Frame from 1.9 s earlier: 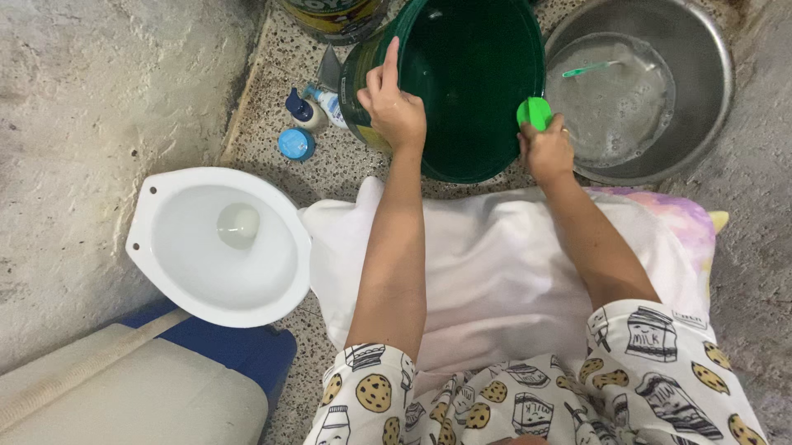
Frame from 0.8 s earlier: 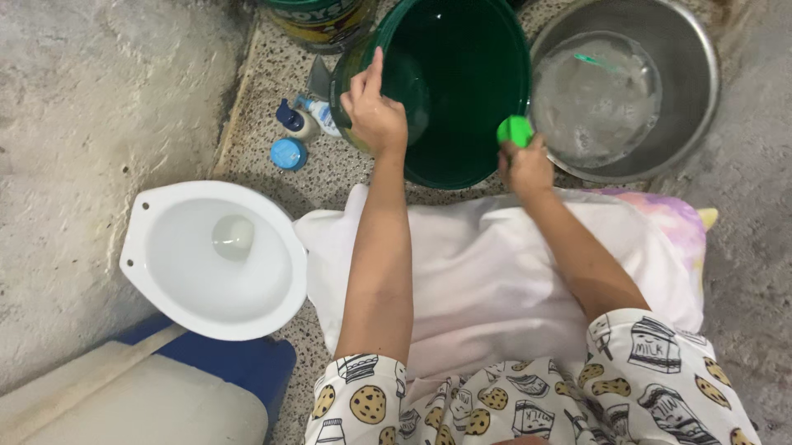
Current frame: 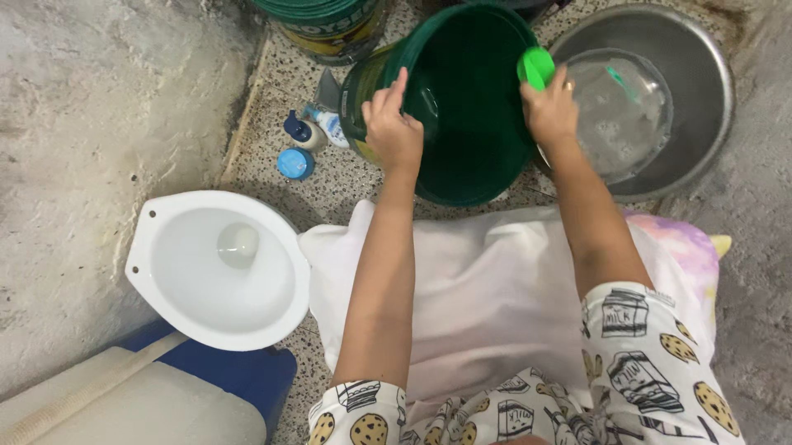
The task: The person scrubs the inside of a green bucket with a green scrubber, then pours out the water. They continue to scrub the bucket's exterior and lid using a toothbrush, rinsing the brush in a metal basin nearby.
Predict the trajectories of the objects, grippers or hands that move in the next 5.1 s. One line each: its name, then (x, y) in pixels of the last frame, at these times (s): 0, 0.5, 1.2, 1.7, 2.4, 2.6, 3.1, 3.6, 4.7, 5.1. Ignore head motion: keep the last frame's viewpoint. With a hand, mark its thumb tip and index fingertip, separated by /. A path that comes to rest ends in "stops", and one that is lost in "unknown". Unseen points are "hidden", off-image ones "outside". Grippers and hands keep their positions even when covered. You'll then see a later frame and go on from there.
green bucket with yellow label: (445, 104) (455, 102) (471, 91) (494, 92) (478, 89) (473, 90) (478, 91) (475, 96) (471, 107) (471, 108)
green scrub brush: (536, 69) (541, 132) (615, 49) (630, 156) (595, 86) (588, 96) (583, 71) outside (430, 56) (480, 26)
left hand: (402, 121)/(404, 70) (403, 117)/(408, 64) (428, 100)/(444, 51) (427, 104)/(442, 50) (421, 99)/(434, 40) (433, 100)/(440, 38) (445, 96)/(462, 39) (445, 103)/(458, 43) (421, 88)/(423, 61) (410, 74)/(425, 57)
right hand: (526, 100)/(522, 88) (525, 151)/(529, 137) (575, 69)/(615, 43) (595, 162)/(615, 154) (579, 92)/(609, 82) (561, 104)/(592, 92) (562, 74)/(606, 68) (518, 3)/outside (425, 74)/(433, 58) (471, 33)/(476, 39)

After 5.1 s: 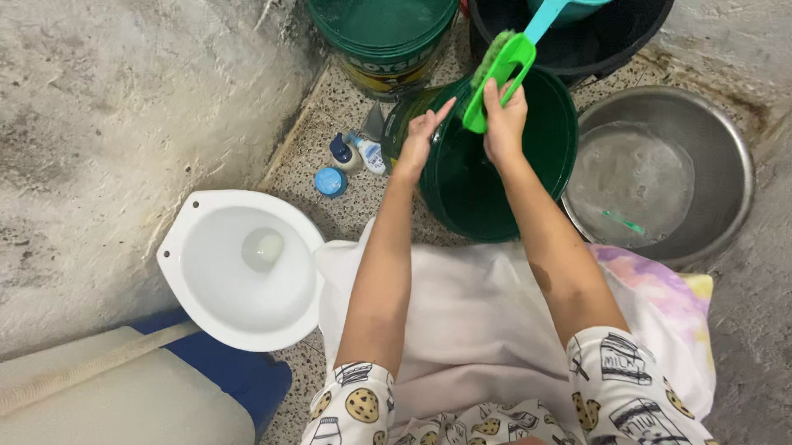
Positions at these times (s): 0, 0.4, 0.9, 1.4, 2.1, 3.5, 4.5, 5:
green scrub brush: (499, 79) (456, 139) (458, 154) (464, 119) (465, 219) (541, 194) (571, 60) (573, 128)
left hand: (432, 111)/(447, 99) (438, 111)/(432, 110) (437, 104)/(426, 117) (438, 103)/(425, 114) (427, 108)/(421, 125) (417, 102)/(416, 118) (408, 93)/(403, 109) (421, 99)/(394, 104)
right hand: (490, 84)/(494, 89) (451, 141)/(459, 144) (454, 154)/(459, 157) (462, 118)/(465, 128) (466, 231)/(463, 223) (541, 199)/(554, 186) (567, 78)/(582, 70) (590, 223)/(624, 223)

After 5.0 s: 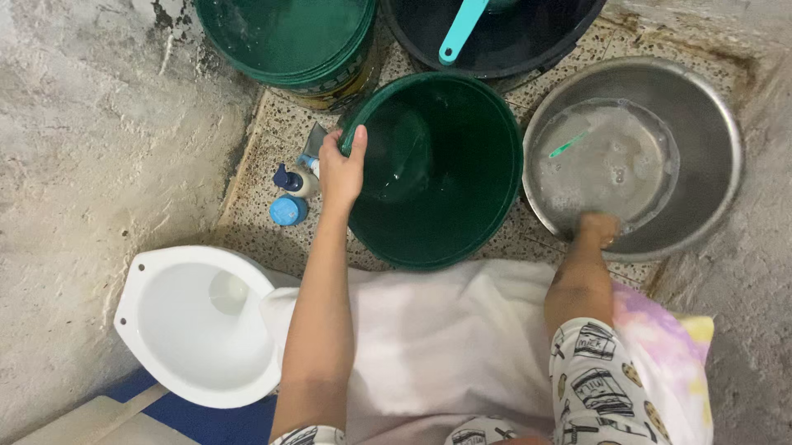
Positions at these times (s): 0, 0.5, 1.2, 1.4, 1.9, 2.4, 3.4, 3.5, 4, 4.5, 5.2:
green bucket with yellow label: (431, 168) (430, 172) (427, 162) (420, 164) (419, 167) (412, 163) (434, 161) (431, 160) (431, 164) (425, 162) (420, 158)
green scrub brush: (536, 131) (548, 177) (429, 206) hidden hidden hidden (484, 204) (476, 196) (475, 198) (459, 202) hidden
left hand: (360, 130)/(338, 134) (370, 131)/(346, 120) (401, 129)/(398, 104) (406, 136)/(402, 109) (406, 142)/(401, 117) (387, 140)/(379, 114) (404, 136)/(399, 113) (405, 135)/(398, 113) (403, 139)/(397, 116) (407, 141)/(402, 118) (396, 139)/(391, 115)
right hand: (572, 220)/(608, 216) (552, 181)/(547, 164) (430, 221)/(422, 208) (458, 181)/(456, 171) (400, 202)/(395, 192) (410, 203)/(412, 188) (489, 226)/(483, 216) (481, 218)/(477, 209) (483, 222)/(475, 211) (470, 219)/(465, 209) (417, 193)/(413, 179)

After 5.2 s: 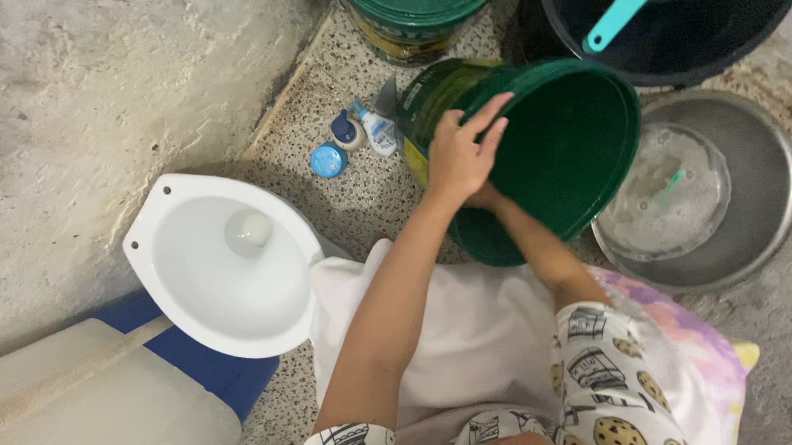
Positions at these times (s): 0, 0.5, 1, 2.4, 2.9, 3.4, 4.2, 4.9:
green bucket with yellow label: (522, 153) (517, 163) (513, 166) (512, 167) (519, 164) (512, 168) (518, 173) (526, 175)
green scrub brush: hidden hidden (531, 151) hidden hidden (515, 137) (511, 180) (508, 224)
left hand: (501, 125)/(507, 96) (515, 137)/(523, 107) (514, 135)/(521, 106) (481, 141)/(517, 97) (487, 143)/(527, 105) (462, 147)/(492, 103) (503, 153)/(543, 114) (510, 155)/(546, 118)
right hand: (452, 179)/(449, 163) (456, 163)/(459, 142) (541, 178)/(544, 170) (463, 191)/(467, 175) (456, 162)/(453, 144) (517, 169)/(522, 164) (483, 215)/(492, 207) (506, 246)/(508, 232)

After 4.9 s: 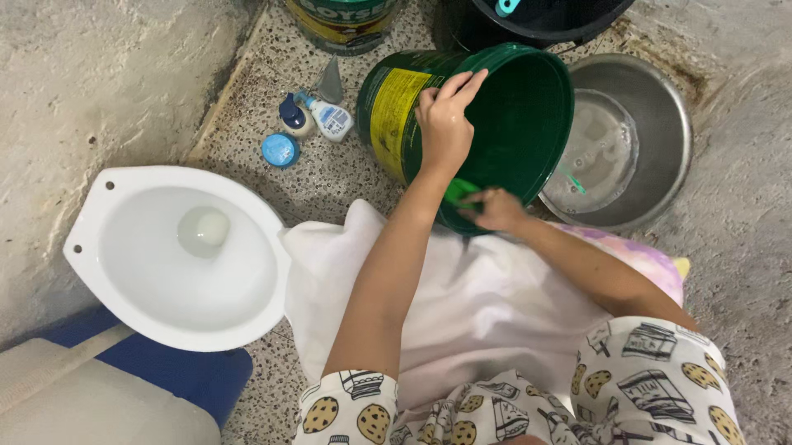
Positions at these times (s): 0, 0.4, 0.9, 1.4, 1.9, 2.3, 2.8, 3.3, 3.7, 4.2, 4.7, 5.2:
green bucket with yellow label: (470, 131) (475, 128) (453, 130) (458, 134) (456, 134) (455, 137) (444, 131) (453, 130) (456, 130) (451, 131) (456, 128) (464, 123)
green scrub brush: (463, 194) (439, 193) (433, 192) hidden hidden hidden (454, 144) (439, 193) (512, 126) (505, 156) (414, 192) (427, 186)
left hand: (454, 114)/(481, 74) (458, 89)/(435, 38) (436, 100)/(451, 63) (455, 113)/(480, 68) (456, 117)/(487, 101) (448, 121)/(472, 71) (423, 113)/(443, 59) (435, 107)/(458, 58) (448, 110)/(471, 63) (450, 99)/(478, 62) (442, 83)/(449, 57) (437, 107)/(444, 55)
right hand: (464, 215)/(464, 202) (431, 221)/(439, 191) (428, 183)/(419, 181) (449, 119)/(454, 116) (439, 141)/(440, 148) (434, 151)/(441, 135) (467, 160)/(464, 150) (443, 215)/(435, 196) (520, 149)/(520, 129) (511, 191)/(500, 170) (407, 224)/(409, 193) (416, 172)/(425, 175)

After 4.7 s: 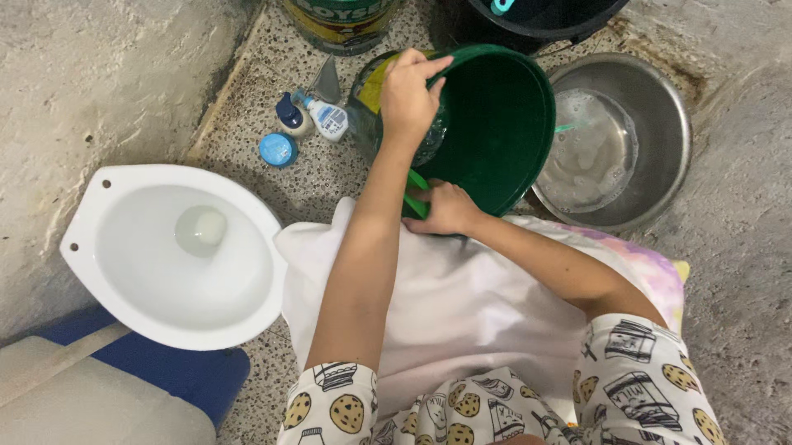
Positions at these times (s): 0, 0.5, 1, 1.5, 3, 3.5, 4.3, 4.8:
green bucket with yellow label: (458, 130) (466, 125) (457, 133) (463, 138) (458, 138) (461, 134) (461, 128) (455, 146)
green scrub brush: (416, 194) (429, 188) hidden hidden (522, 119) (465, 201) (429, 195) (432, 211)
left hand: (443, 84)/(450, 59) (438, 109)/(446, 57) (433, 102)/(465, 56) (458, 115)/(487, 77) (450, 108)/(480, 67) (447, 107)/(474, 67) (432, 91)/(428, 61) (424, 113)/(441, 72)
right hand: (409, 227)/(411, 196) (418, 174)/(427, 177) (420, 192)/(416, 186) (445, 146)/(450, 130) (534, 149)/(530, 134) (477, 228)/(462, 206) (423, 226)/(430, 202) (413, 203)/(407, 200)

